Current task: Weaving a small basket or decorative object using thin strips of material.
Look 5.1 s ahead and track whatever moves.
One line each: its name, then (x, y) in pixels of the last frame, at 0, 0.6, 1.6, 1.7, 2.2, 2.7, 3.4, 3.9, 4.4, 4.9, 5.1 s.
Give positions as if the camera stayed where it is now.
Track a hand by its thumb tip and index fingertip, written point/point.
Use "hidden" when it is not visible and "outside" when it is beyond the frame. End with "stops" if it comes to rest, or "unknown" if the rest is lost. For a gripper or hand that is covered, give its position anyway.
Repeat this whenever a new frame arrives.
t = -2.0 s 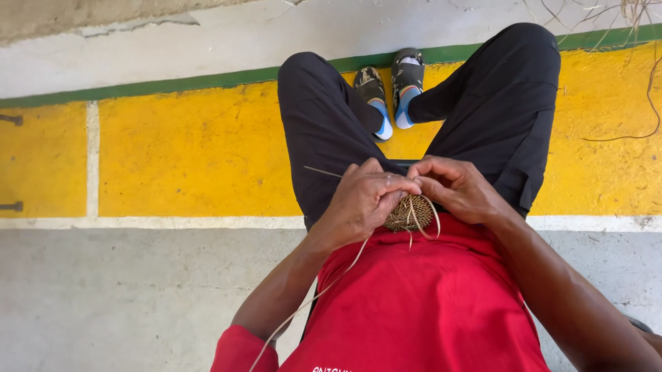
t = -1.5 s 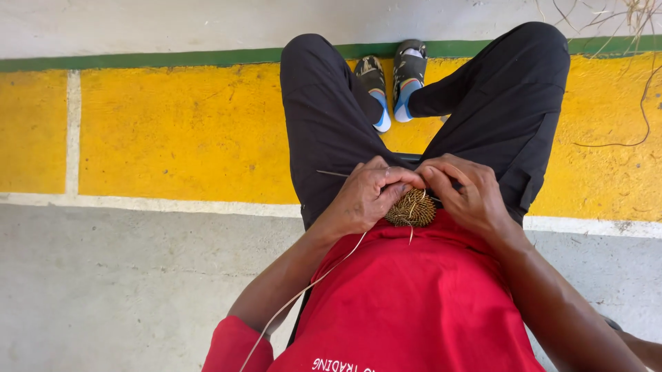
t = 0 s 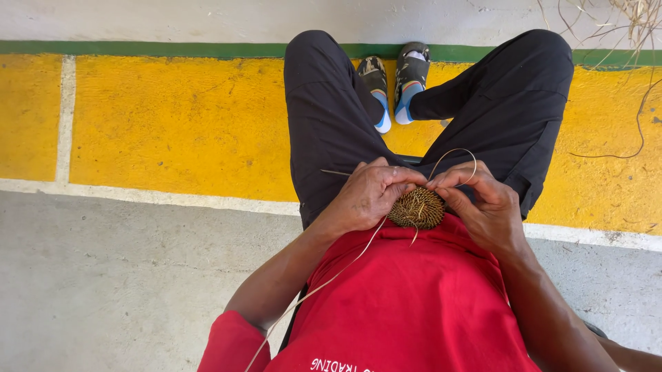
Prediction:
thin weaving strip: (462, 151) (443, 210) (436, 146) (435, 140) (459, 150) (455, 158) (453, 160) (437, 207) (434, 145) (431, 147) (425, 143)
right hand: (440, 191)/(440, 185) (444, 174)/(437, 168) (445, 117)/(462, 133) (439, 105)/(456, 121) (495, 191)/(480, 167) (436, 195)/(436, 188) (434, 194)/(435, 188) (435, 185)/(427, 180) (448, 138)/(443, 138) (435, 111)/(455, 129) (424, 99)/(443, 114)

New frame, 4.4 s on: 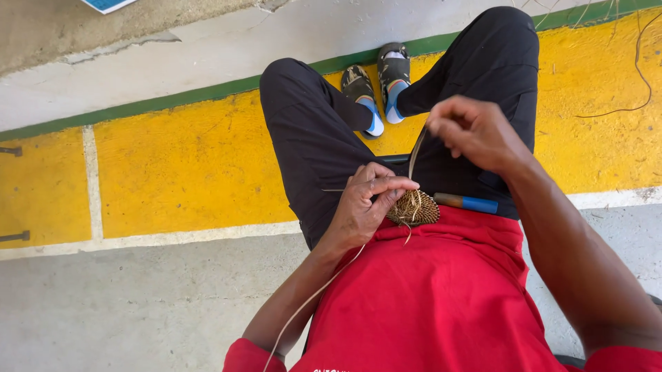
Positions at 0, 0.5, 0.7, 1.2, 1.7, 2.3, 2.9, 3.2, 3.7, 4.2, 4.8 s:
small round woven disc: (413, 207) (416, 209) (415, 208) (391, 203) (392, 211) (391, 212) (396, 210) stops
thin weaving strip: (418, 147) (412, 150) (405, 148) (418, 161) (424, 167) (414, 190) (410, 152) (413, 164) (422, 160) (421, 159) (415, 189)
left hand: (404, 192)/(414, 185) (407, 193)/(416, 186) (406, 191)/(415, 185) (379, 187)/(394, 178) (387, 191)/(398, 181) (388, 193)/(399, 181) (391, 192)/(401, 186) (393, 194)/(404, 187) (390, 186)/(399, 174) (393, 190)/(402, 180) (393, 191)/(402, 181)
right hand: (429, 138)/(425, 139) (409, 116)/(432, 130) (396, 107)/(417, 117) (429, 205)/(426, 186) (416, 200)/(417, 190) (407, 205)/(405, 196) (429, 127)/(426, 123) (405, 166)/(408, 170) (441, 140)/(436, 145) (414, 196)/(412, 186) (418, 199)/(411, 191)

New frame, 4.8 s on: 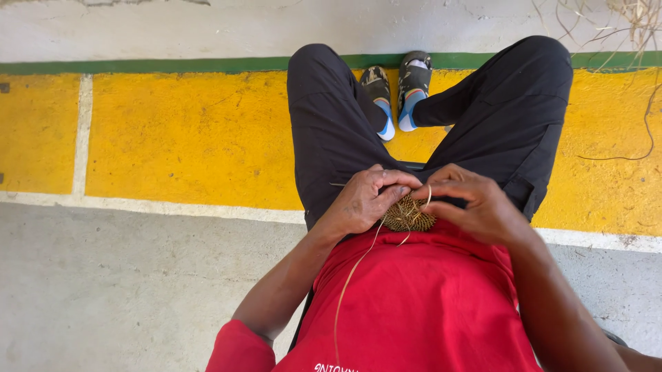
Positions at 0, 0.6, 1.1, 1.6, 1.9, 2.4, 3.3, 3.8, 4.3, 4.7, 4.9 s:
small round woven disc: (410, 212) (413, 210) (414, 213) (412, 213) (413, 211) (413, 213) (416, 212) (421, 215) (406, 181) (407, 167) (407, 173)
thin weaving strip: (429, 191) (433, 160) (426, 166) (436, 165) (442, 176) (444, 182) (423, 200) (425, 179) (447, 149) (447, 153) (447, 155)
left hand: (407, 191)/(417, 182) (409, 190)/(420, 184) (410, 198)/(421, 191) (405, 194)/(415, 188) (409, 192)/(421, 182) (410, 193)/(420, 182) (409, 196)/(421, 188) (412, 199)/(423, 191) (391, 178)/(403, 162) (374, 191)/(359, 185) (388, 207)/(371, 203)
right hand: (431, 202)/(425, 192) (453, 144)/(450, 139) (433, 129)/(452, 146) (454, 209)/(447, 188) (431, 202)/(432, 195) (424, 201)/(425, 194) (430, 179)/(429, 172) (424, 159)/(442, 171) (435, 165)/(438, 157) (413, 189)/(421, 173) (420, 182)/(430, 172)

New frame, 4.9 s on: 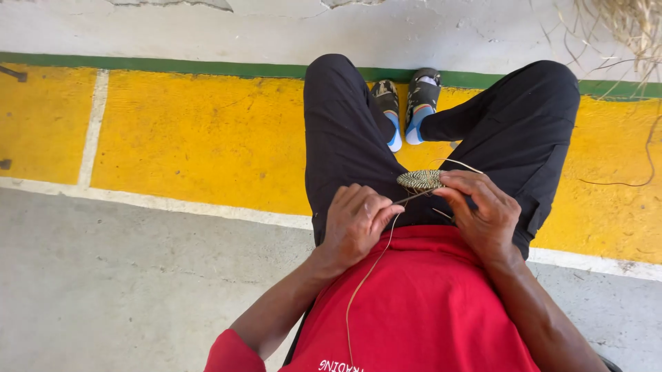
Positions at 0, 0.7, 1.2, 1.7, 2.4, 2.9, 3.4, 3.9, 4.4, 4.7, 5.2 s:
small round woven disc: (423, 180) (412, 179) (402, 189) (402, 198) (420, 213) (414, 213) (415, 213) (414, 213) (421, 216) stops
thin weaving strip: (463, 165) (466, 163) (468, 160) (418, 177) (457, 167) (439, 193) (444, 196) (439, 195) (426, 210) (430, 183) (430, 202)
left hand: (401, 211)/(385, 206) (402, 185)/(377, 184) (389, 178)/(382, 162) (392, 189)/(399, 180) (419, 196)/(418, 196) (401, 202)/(424, 191) (402, 201)/(424, 191) (401, 199)/(428, 186) (408, 206)/(432, 201) (417, 198)/(426, 185) (420, 201)/(419, 199)
right hand: (435, 190)/(446, 180) (433, 194)/(434, 184) (426, 198)/(425, 189) (427, 202)/(424, 193) (446, 181)/(441, 198) (445, 222)/(442, 209) (434, 214)/(438, 203) (429, 207)/(432, 200) (424, 199)/(418, 200) (455, 156)/(452, 156) (444, 179)/(438, 195)

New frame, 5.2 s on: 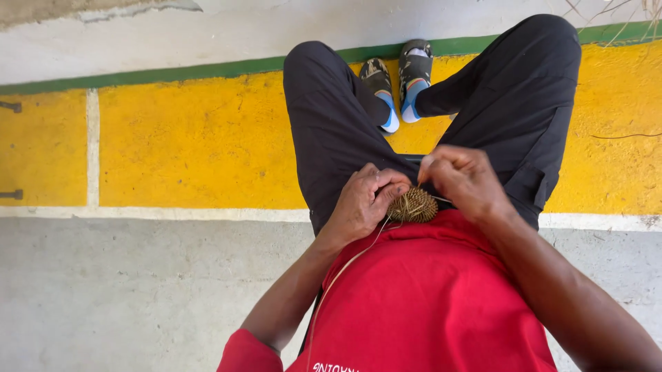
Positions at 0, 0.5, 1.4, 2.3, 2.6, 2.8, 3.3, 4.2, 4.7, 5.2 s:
thin weaving strip: (419, 185) (424, 183) (421, 195) (433, 154) (415, 196) hidden hidden (416, 181) (423, 186) hidden
left hand: (407, 187)/(407, 184) (393, 188)/(411, 176) (401, 193)/(417, 186) (409, 195)/(409, 187) (408, 191)/(415, 184) (409, 192)/(420, 184) (409, 192)/(422, 182) (409, 185)/(408, 178) (415, 193)/(411, 190) (406, 192)/(418, 186)
right hand: (430, 159)/(425, 177) (427, 198)/(424, 192) (427, 183)/(420, 180) (431, 169)/(428, 185) (433, 191)/(419, 190) (432, 201)/(428, 191) (429, 197)/(432, 193) (426, 176)/(419, 168) (425, 170)/(425, 183) (434, 191)/(422, 191)

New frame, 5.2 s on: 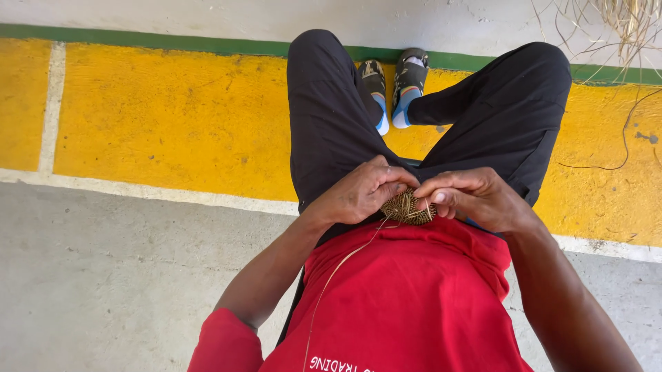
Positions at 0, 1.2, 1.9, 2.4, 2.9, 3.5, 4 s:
left hand: (405, 190)/(416, 186) (412, 186)/(424, 178) (412, 184)/(425, 175) (408, 185)/(418, 174) (413, 197)/(427, 192) (420, 189)/(421, 185) (416, 188)/(426, 181)
right hand: (434, 192)/(420, 191) (424, 194)/(434, 187) (421, 189)/(431, 189) (420, 195)/(425, 184) (425, 192)/(417, 188) (431, 178)/(427, 186) (445, 179)/(436, 180)

